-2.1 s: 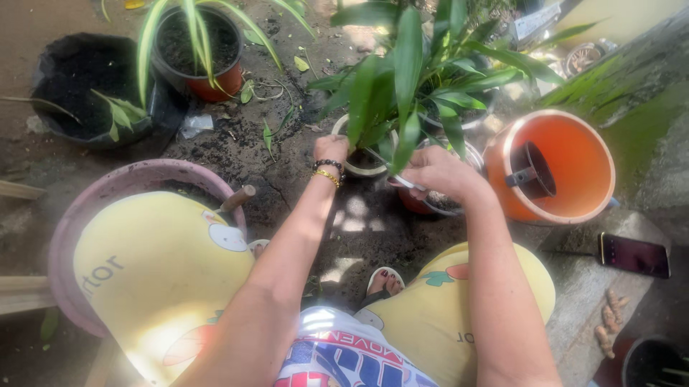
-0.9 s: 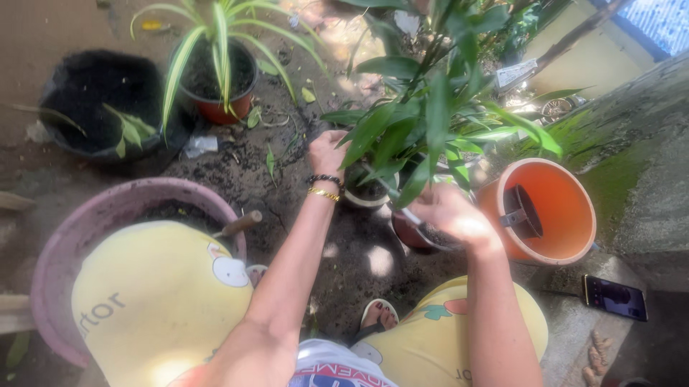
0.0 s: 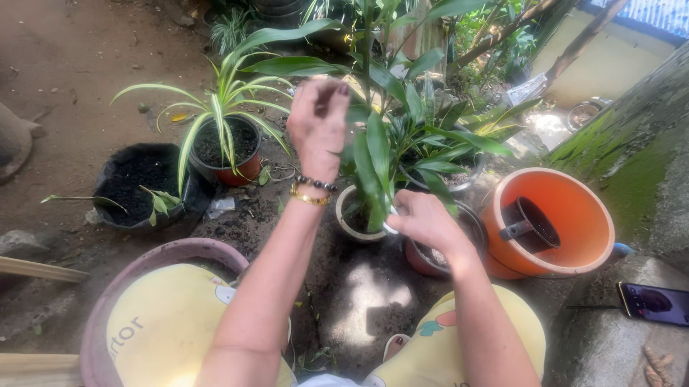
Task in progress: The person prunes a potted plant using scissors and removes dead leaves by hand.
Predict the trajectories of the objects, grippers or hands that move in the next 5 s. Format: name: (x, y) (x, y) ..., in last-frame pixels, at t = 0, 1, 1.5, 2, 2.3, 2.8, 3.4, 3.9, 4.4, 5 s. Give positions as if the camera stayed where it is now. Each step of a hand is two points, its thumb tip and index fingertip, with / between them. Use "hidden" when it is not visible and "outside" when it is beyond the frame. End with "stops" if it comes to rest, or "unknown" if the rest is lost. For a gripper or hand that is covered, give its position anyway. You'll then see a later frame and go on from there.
white-handled scissors: (390, 218) (411, 170) (394, 207) (406, 162) (417, 161) (412, 161) (392, 185) (405, 150) (421, 151) (385, 219)
left hand: (347, 91)/(339, 85) (354, 78)/(348, 81) (345, 83)/(340, 87) (347, 84)/(343, 87) (352, 86)/(345, 90) (351, 85)/(345, 87) (353, 86)/(347, 88) (351, 85)/(346, 87) (351, 84)/(344, 89) (352, 90)/(353, 88)
right hand: (390, 220)/(401, 213) (412, 177)/(408, 176) (393, 207)/(388, 206) (408, 164)/(404, 169) (420, 160)/(410, 166) (416, 164)/(407, 165) (394, 186)/(391, 189) (408, 155)/(401, 157) (431, 147)/(423, 143) (383, 215)/(385, 220)

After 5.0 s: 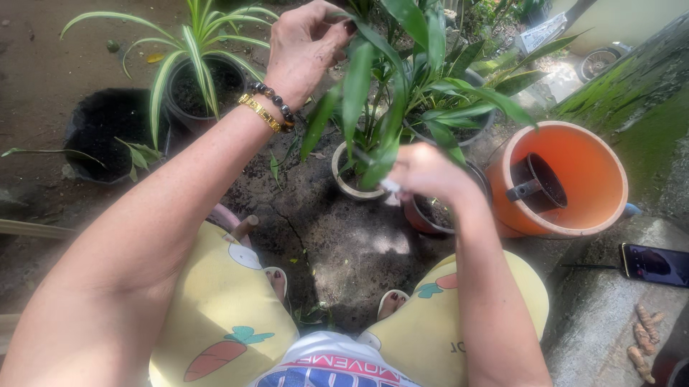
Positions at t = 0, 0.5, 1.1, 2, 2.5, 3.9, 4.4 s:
white-handled scissors: (385, 181) (394, 187) (401, 188) (411, 189) (409, 195) (430, 167) (424, 165)
left hand: (348, 24)/(349, 22) (324, 24)/(325, 23) (308, 16)/(314, 7) outside outside (312, 103)/(308, 104) (348, 202)/(341, 197)
right hand: (383, 177)/(385, 182) (398, 194)/(403, 186) (379, 188)/(382, 176) (418, 201)/(430, 192) (415, 207)/(427, 196) (430, 179)/(446, 175) (427, 179)/(444, 175)

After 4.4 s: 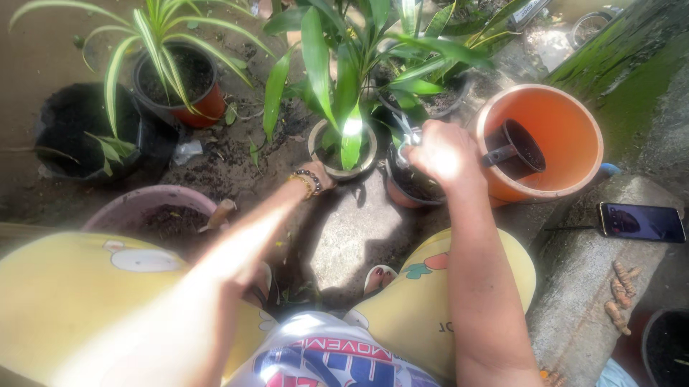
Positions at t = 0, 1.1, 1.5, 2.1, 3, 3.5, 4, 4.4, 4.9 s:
white-handled scissors: (408, 135) (376, 130) (379, 127) (367, 129) (368, 154) (383, 141) (399, 146) (392, 139) (384, 158)
tall leafy plant in a cream pot: (342, 140) (341, 135) (341, 135) (356, 140) (353, 144) (344, 144) (340, 142) (340, 142) (348, 150)
left hand: (337, 180)/(330, 177) (331, 156)/(334, 162) (339, 164)/(343, 171) (360, 168)/(359, 175) (344, 168)/(345, 177) (342, 176)/(345, 177) (305, 138)/(304, 135) (279, 104)/(282, 101) (343, 138)/(341, 138)
right hand: (411, 149)/(429, 145) (378, 115)/(377, 121) (387, 136)/(388, 138) (363, 134)/(365, 134) (373, 157)/(383, 159) (378, 138)/(382, 150) (402, 142)/(400, 133) (394, 141)/(401, 147) (386, 159)/(395, 162)

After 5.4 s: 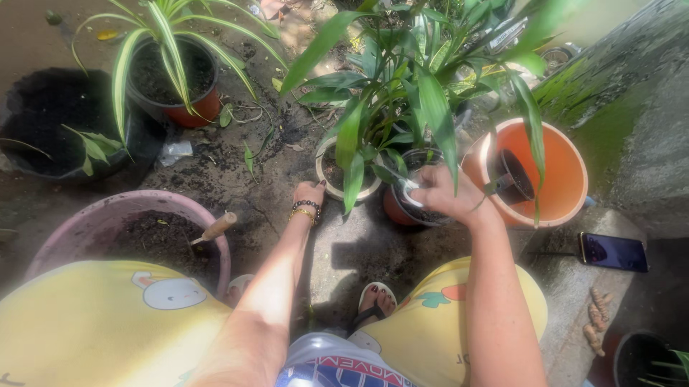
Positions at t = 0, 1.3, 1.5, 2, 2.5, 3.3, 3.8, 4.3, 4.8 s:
white-handled scissors: (406, 186) (408, 160) (410, 160) (405, 156) (402, 152) (388, 146) (394, 164) (394, 180) (386, 174)
left hand: (324, 183)/(316, 188) (332, 148)/(330, 143) (359, 116)/(356, 106) (360, 110)/(356, 102) (347, 112)/(352, 103) (344, 120)/(352, 105) (343, 126)/(346, 113) (343, 106)/(352, 101) (458, 238)/(473, 236)
right hand: (413, 194)/(421, 192) (413, 160)/(412, 158) (414, 163)/(414, 160) (412, 166)/(414, 162) (408, 164)/(413, 156) (397, 157)/(391, 146) (395, 174)/(390, 174) (393, 165)/(386, 170) (388, 170)/(389, 167)

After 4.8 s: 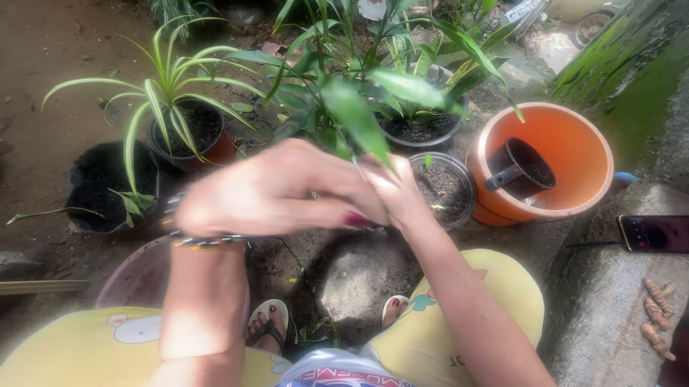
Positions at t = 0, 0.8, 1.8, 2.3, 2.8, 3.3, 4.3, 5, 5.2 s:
white-handled scissors: (359, 177) (345, 171) (336, 175) (347, 177) (345, 166) (342, 154) (341, 161) stops
left hand: (349, 218)/(371, 215) (338, 73)/(348, 57) (331, 76)/(331, 73) (357, 114)/(358, 112) (311, 131)/(323, 119) (321, 121)/(326, 114) (334, 110)/(340, 99) (342, 104)/(338, 109) (347, 100)/(345, 101)
right hand: (352, 172)/(358, 169) (347, 174)/(344, 172) (336, 180)/(345, 174) (350, 170)/(346, 172) (342, 164)/(343, 168) (342, 156)/(341, 155) (343, 164)/(345, 160) (337, 168)/(340, 169) (339, 167)/(342, 168)

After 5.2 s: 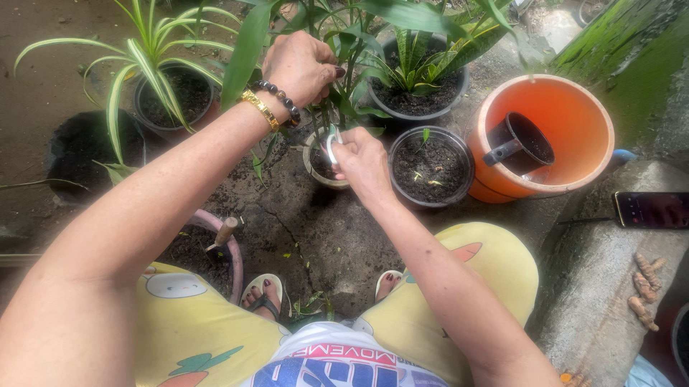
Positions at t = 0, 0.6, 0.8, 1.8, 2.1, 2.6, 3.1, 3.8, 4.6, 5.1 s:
white-handled scissors: (333, 140) (325, 137) (327, 137) (387, 155) (397, 160) (410, 137) (410, 131) (412, 135) (403, 125) (394, 141)
tall leafy plant in a cream pot: (331, 154) (331, 154) (331, 154) (331, 154) (331, 154) (331, 154) (344, 141) (337, 143) (328, 146) (325, 145)
small green leaf sprig: hidden (338, 105) (340, 105) (285, 239) hidden hidden hidden hidden hidden hidden
left hand: (341, 69)/(338, 69) (337, 81)/(334, 84) (339, 83)/(339, 81) (270, 248)/(271, 239) (266, 199)/(262, 198) (282, 149)/(278, 153) (336, 171)/(340, 171) (348, 146)/(348, 141) (348, 174)/(350, 178) (332, 171)/(338, 177)
right hand: (333, 142)/(336, 143) (327, 130)/(325, 137) (329, 130)/(326, 137) (395, 168)/(408, 156) (403, 172)/(420, 161) (415, 155)/(432, 146) (413, 146)/(430, 143) (414, 147)/(431, 143) (395, 117)/(396, 123) (385, 139)/(393, 144)

